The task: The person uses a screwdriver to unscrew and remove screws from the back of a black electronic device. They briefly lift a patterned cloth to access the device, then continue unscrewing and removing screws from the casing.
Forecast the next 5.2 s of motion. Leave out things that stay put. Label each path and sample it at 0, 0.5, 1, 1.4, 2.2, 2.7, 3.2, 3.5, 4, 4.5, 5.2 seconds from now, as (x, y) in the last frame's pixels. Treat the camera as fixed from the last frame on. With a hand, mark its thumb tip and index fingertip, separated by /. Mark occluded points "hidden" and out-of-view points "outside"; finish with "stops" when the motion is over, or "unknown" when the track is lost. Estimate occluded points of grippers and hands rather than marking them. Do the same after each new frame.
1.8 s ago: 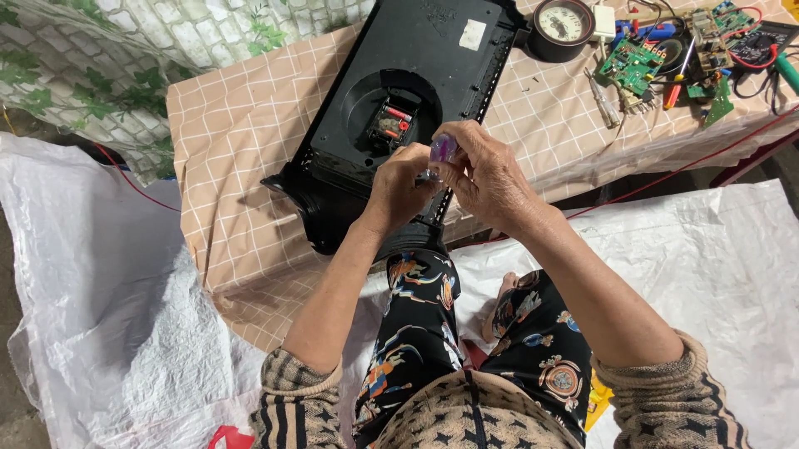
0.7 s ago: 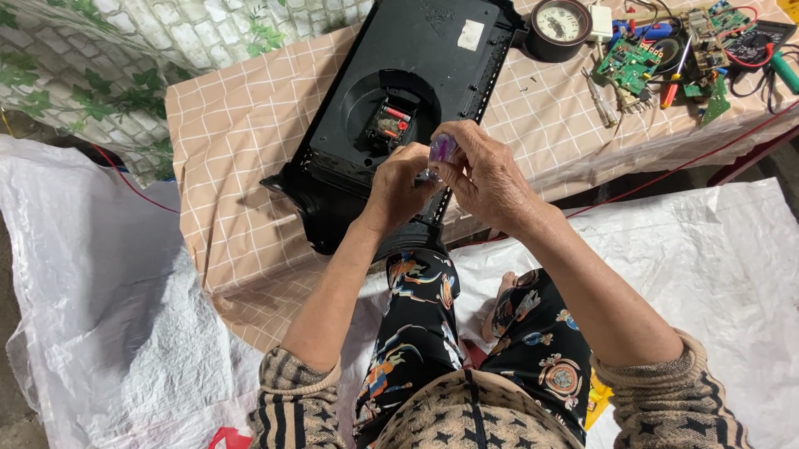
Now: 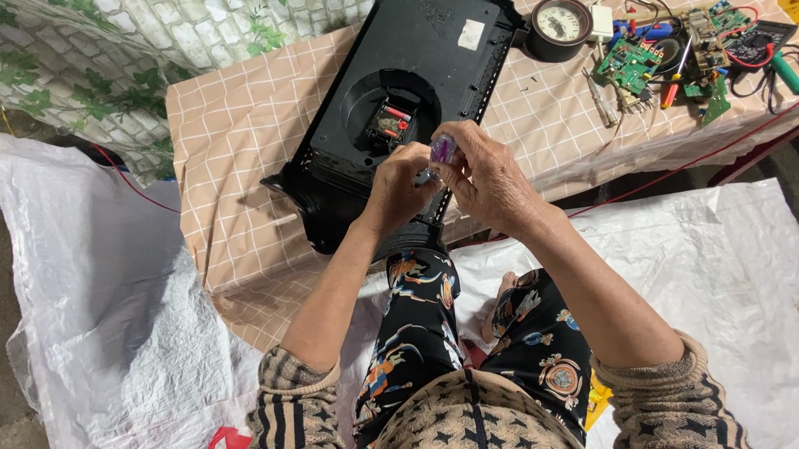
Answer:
left hand: (444, 178)/(439, 178) (440, 179)/(437, 179) (440, 177)/(438, 178) (441, 186)/(447, 164) (448, 175)/(448, 161) (451, 169)/(449, 152) (444, 171)/(444, 154) (449, 171)/(449, 155) (448, 177)/(448, 163) (444, 174)/(442, 166) (451, 173)/(446, 161)
right hand: (437, 162)/(435, 132) (437, 164)/(433, 133) (436, 166)/(433, 133) (440, 165)/(429, 127) (434, 161)/(424, 123) (430, 160)/(422, 126) (431, 159)/(420, 123) (438, 155)/(420, 130) (441, 156)/(423, 137) (434, 155)/(418, 134) (434, 160)/(430, 133)

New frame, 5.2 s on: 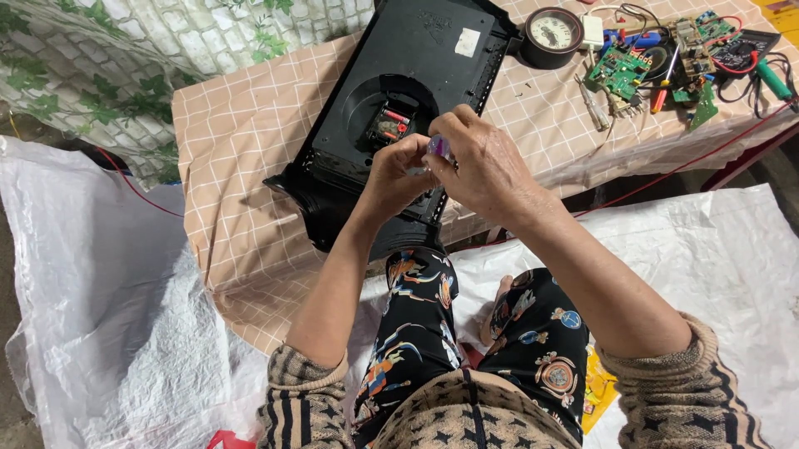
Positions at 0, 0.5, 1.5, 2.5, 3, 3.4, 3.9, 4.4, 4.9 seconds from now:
purple-handled screwdriver: (437, 151) (429, 151) (428, 160) (431, 155) (431, 152) (432, 150) (428, 150) (425, 153) (424, 161)
left hand: (452, 173)/(446, 161) (448, 168)/(442, 160) (441, 174)/(433, 176) (444, 174)/(439, 171) (445, 174)/(430, 176) (444, 175)/(437, 170) (438, 174)/(436, 168) (438, 178)/(438, 169) (435, 180)/(437, 171)
right hand: (435, 159)/(431, 133) (434, 154)/(428, 133) (435, 162)/(413, 139) (435, 161)/(420, 128) (434, 158)/(430, 133) (432, 158)/(429, 134) (434, 159)/(429, 137) (431, 160)/(424, 145) (427, 160)/(422, 151)

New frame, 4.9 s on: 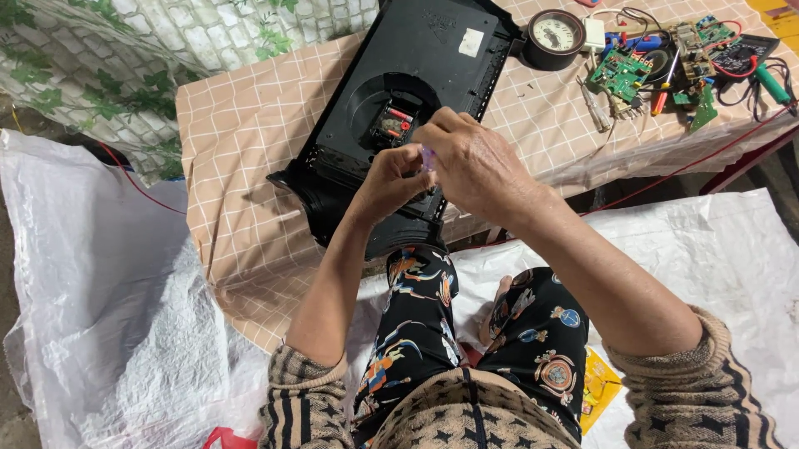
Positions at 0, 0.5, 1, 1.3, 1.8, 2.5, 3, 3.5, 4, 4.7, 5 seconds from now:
purple-handled screwdriver: (427, 160) (428, 163) (429, 149) (429, 159) (428, 153) (426, 160) (426, 156) (424, 148) (423, 143) (427, 153) (427, 160)
right hand: (430, 158)/(426, 149) (430, 162)/(419, 145) (431, 153)/(427, 132) (437, 153)/(426, 141) (432, 155)/(424, 134) (435, 149)/(428, 145) (433, 150)/(426, 134) (427, 151)/(428, 130) (429, 148)/(439, 137) (431, 148)/(428, 139) (440, 153)/(433, 147)

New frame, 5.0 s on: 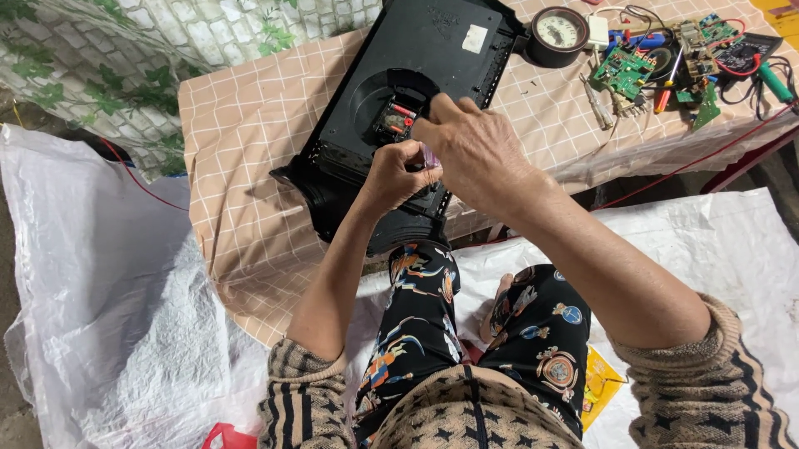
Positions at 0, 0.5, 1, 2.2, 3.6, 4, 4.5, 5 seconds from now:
right hand: (442, 150)/(435, 143) (441, 141)/(429, 130) (428, 148)/(433, 131) (446, 144)/(428, 137) (440, 147)/(441, 134) (455, 144)/(445, 146) (442, 148)/(440, 128) (442, 144)/(450, 134)

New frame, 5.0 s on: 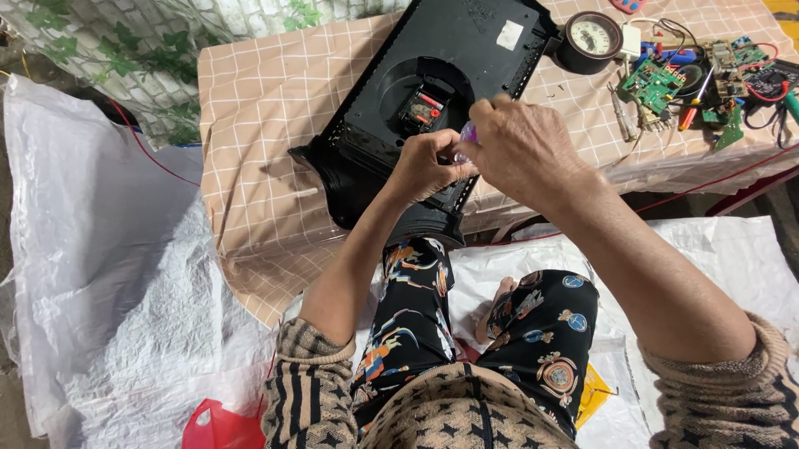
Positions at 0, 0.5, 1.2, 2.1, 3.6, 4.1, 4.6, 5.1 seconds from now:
purple-handled screwdriver: (466, 140) (466, 145) (468, 150) (470, 146) (470, 151) (473, 151) (475, 157) (476, 164)
left hand: (474, 170)/(468, 155) (476, 170)/(471, 152) (478, 172)/(472, 152) (480, 175)/(472, 157) (482, 177)/(475, 156) (485, 178)/(475, 156) (483, 178)/(477, 155) (481, 182)/(484, 159)
right hand: (474, 137)/(482, 129) (482, 133)/(483, 134) (485, 132)/(473, 131) (477, 143)/(481, 130) (480, 149)/(488, 141) (487, 145)/(486, 139) (493, 146)/(494, 146) (493, 152)/(495, 149)

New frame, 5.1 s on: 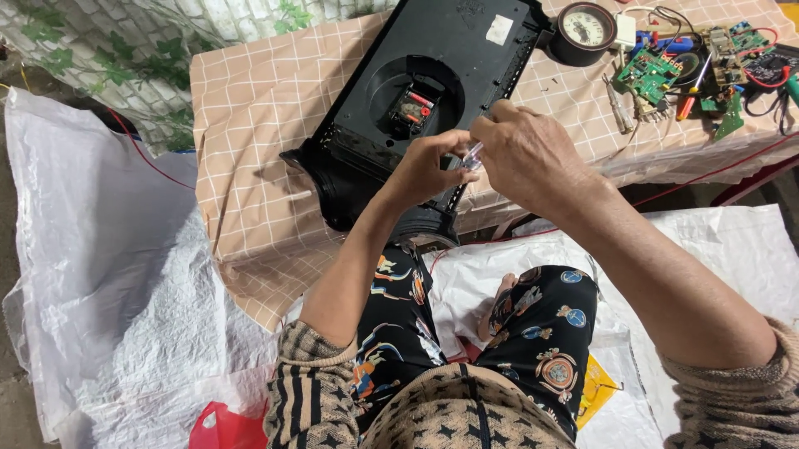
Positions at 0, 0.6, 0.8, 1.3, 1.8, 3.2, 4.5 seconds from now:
purple-handled screwdriver: (471, 157) (469, 156) (470, 153) (413, 153) (389, 250) (398, 256) (397, 256)
left hand: (477, 175)/(479, 152) (478, 173)/(478, 159) (480, 168)/(479, 154) (439, 173)/(441, 163) (401, 260)/(405, 248) (407, 264)/(412, 253) (406, 264)/(412, 254)
right hand: (487, 145)/(489, 142) (493, 147)/(481, 144) (495, 146)/(478, 136) (461, 180)/(463, 169) (451, 181)/(461, 179) stops

